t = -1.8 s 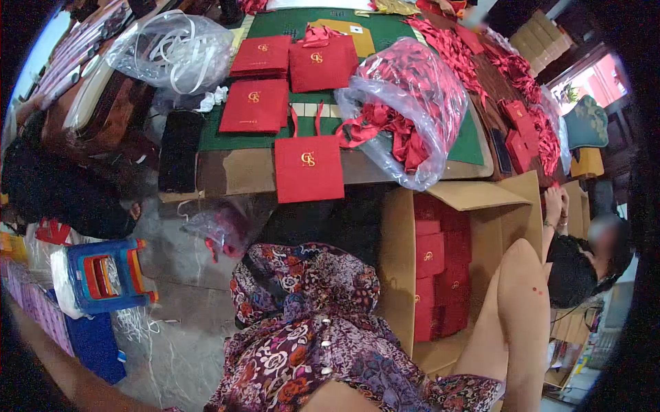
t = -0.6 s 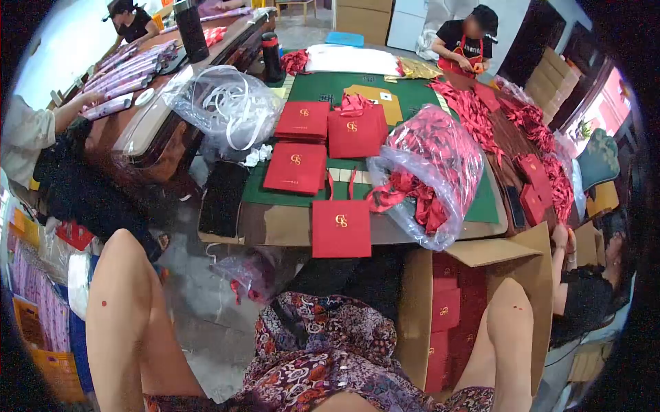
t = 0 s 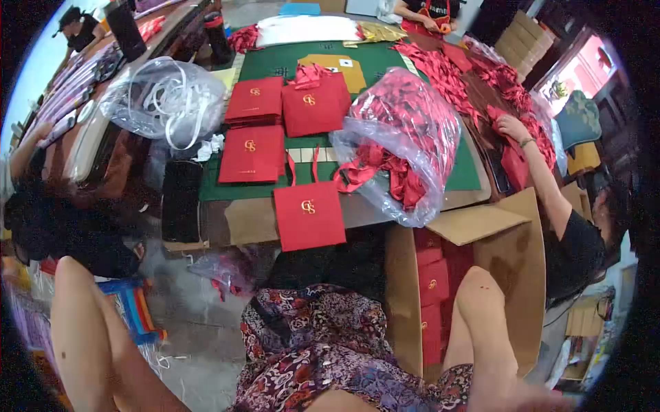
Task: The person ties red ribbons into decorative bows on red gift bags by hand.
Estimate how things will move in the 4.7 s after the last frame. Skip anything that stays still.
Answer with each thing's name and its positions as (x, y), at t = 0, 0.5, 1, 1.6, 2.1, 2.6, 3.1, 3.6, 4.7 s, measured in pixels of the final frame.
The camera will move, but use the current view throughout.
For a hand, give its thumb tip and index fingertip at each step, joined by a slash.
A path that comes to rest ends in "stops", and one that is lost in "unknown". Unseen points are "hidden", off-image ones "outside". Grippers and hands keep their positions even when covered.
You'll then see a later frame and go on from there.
red satin ribbon: (351, 177) (351, 177) (351, 177) (351, 176) (325, 199) (310, 219) (314, 241) (318, 243) (323, 245)

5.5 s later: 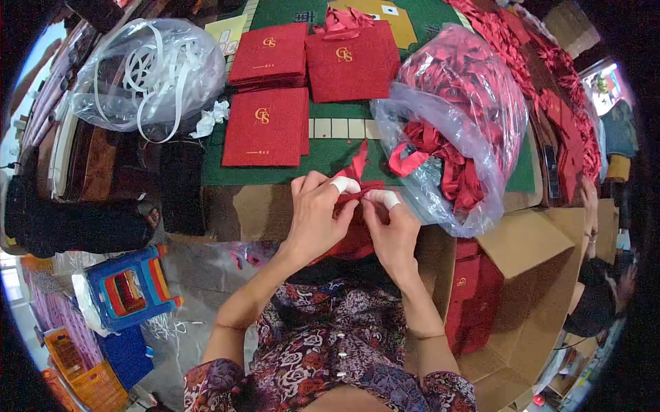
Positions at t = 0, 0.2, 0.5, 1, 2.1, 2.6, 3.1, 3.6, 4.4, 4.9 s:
red gift bag with gold logo: (346, 222) (348, 223) (352, 225) (350, 220) (338, 209) (348, 212) (351, 217) (354, 215) (367, 217) (361, 221)
red satin ribbon: (354, 254) (356, 254) (367, 255) (354, 259) (376, 220) (387, 203) (396, 194) (401, 203) (395, 195) (362, 183)
left hand: (353, 203)/(354, 188) (355, 204)/(353, 189) (362, 214)/(363, 205) (359, 207)/(358, 199) (322, 189)/(323, 177) (318, 207)/(312, 183) (327, 200)/(323, 181) (335, 201)/(334, 185) (336, 198)/(335, 191) (350, 210)/(343, 199)
right hand: (367, 202)/(372, 195) (382, 198)/(384, 191) (376, 196)/(379, 192) (365, 195)/(367, 192) (339, 277)/(329, 261) (346, 218)/(349, 208) (348, 198)/(353, 196) (351, 200)/(356, 194) (344, 207)/(345, 198) (360, 196)/(364, 193)

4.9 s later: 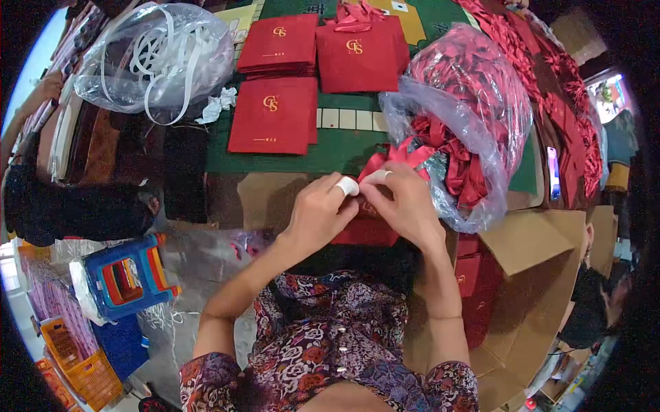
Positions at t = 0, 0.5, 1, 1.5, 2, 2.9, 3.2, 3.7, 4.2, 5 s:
red gift bag with gold logo: (367, 211) (370, 209) (367, 214) (361, 223) (357, 230) (363, 221) (363, 223) (366, 203) (360, 231) (367, 52)
red satin ribbon: (369, 173) (388, 209) (363, 166) (378, 182) (378, 200) (372, 190) (370, 192) (387, 180) (387, 172) (357, 16)
left hand: (356, 200)/(350, 188) (357, 201)/(353, 191) (352, 191)/(347, 185) (357, 173)/(345, 161) (350, 175)/(345, 165) (360, 184)/(358, 175) (359, 185)/(358, 175) (356, 195)/(330, 151) (350, 226)/(337, 182) (349, 50)/(322, 15)
right hand: (367, 187)/(371, 183) (365, 190)/(362, 185) (376, 150)/(375, 152) (398, 165)/(407, 165) (397, 187)/(403, 187) (373, 187)/(374, 174) (375, 184)/(376, 175) (401, 166)/(397, 163) (419, 127)/(414, 125) (411, 191)/(411, 182)

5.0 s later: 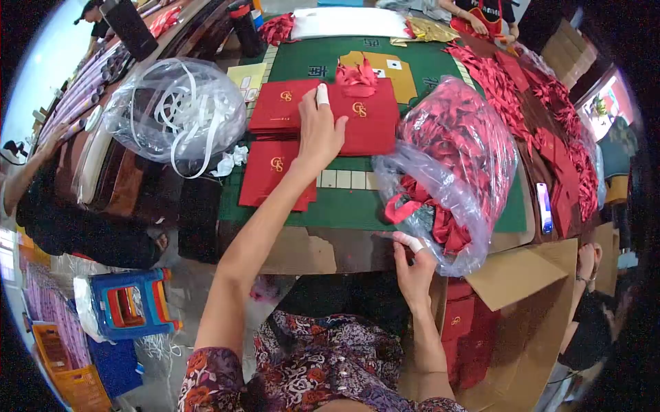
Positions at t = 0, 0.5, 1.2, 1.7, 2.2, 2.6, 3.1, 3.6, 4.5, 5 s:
red gift bag with gold logo: (273, 173) (279, 182) (349, 233) (348, 235) (351, 236) (348, 232) (350, 235) (348, 237) (345, 248) (333, 241)
red satin ribbon: (400, 209) (404, 210) (378, 223) (384, 222) (344, 251) (343, 257) (360, 258) (353, 255) (356, 260) (352, 267)
left hand: (344, 117)/(321, 85) (292, 221)/(292, 190) (333, 259)/(335, 254) (374, 223)/(372, 215) (329, 221)/(326, 214) (341, 217)/(329, 214) (357, 214)/(357, 197) (357, 213)/(356, 201) (356, 222)/(352, 214) (357, 243)/(363, 236)
right hand: (398, 242)/(398, 234) (388, 220)/(392, 207) (362, 259)/(355, 250) (366, 263)/(362, 252) (407, 230)/(408, 220) (361, 217)/(368, 212) (378, 218)/(380, 212) (371, 218)/(375, 211) (377, 215)/(379, 206) (368, 228)/(369, 231)

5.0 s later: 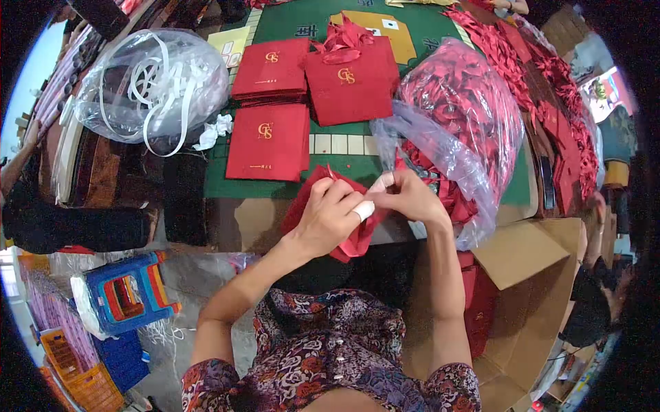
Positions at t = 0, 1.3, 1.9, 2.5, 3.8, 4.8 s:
red gift bag with gold logo: (330, 214) (349, 236) (341, 243) (349, 236) stops
red satin ribbon: (353, 243) (372, 221) (368, 200) (364, 188) (358, 242) (361, 235)
left hand: (357, 216)/(364, 208) (330, 203)/(335, 182) (335, 206)/(336, 196) (337, 205)/(339, 201) (333, 214)/(329, 203) (346, 187)/(342, 185)
right hand: (369, 199)/(370, 202) (369, 178)/(365, 176) (350, 216)/(353, 211) (347, 214)/(354, 213) (342, 173)/(347, 175) (361, 183)/(357, 180)

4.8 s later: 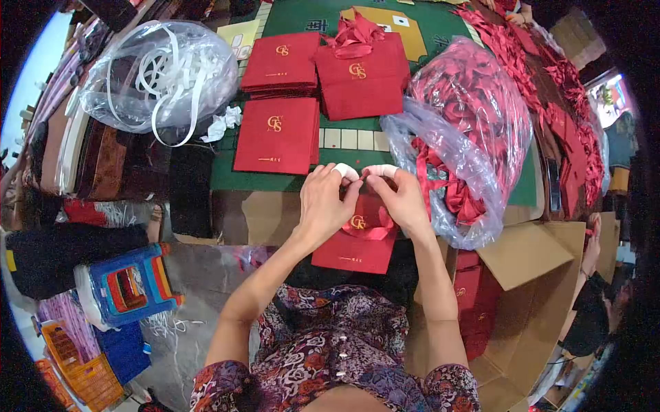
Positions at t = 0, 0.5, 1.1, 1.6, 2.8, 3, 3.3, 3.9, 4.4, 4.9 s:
red gift bag with gold logo: (356, 232) (359, 209) (325, 213) (345, 232) (354, 233) (354, 233) (351, 232) (348, 233) (350, 231) (338, 230)
red satin ribbon: (369, 231) (369, 212) (364, 152) (349, 169) (347, 167) (347, 167) (346, 166) (344, 165) (344, 168) (350, 182)
red satin ribbon: hidden hidden hidden (422, 172) (382, 214) (381, 216) (381, 235) (361, 226) (361, 211) (364, 234)
left hand: (356, 182)/(351, 180) (335, 220)/(321, 186) (299, 236)/(275, 200) (366, 272)/(384, 251) (368, 207)/(358, 183) (364, 206)/(358, 184) (358, 203)/(353, 188) (358, 203)/(356, 195) (358, 209)/(361, 200) (354, 224)/(361, 216)
right hand: (370, 178)/(367, 175) (387, 155)/(380, 158) (396, 144)/(394, 140) (410, 203)/(420, 198) (404, 183)/(411, 182) (398, 176)/(407, 177) (395, 202)/(397, 196) (372, 212)/(376, 209) stops

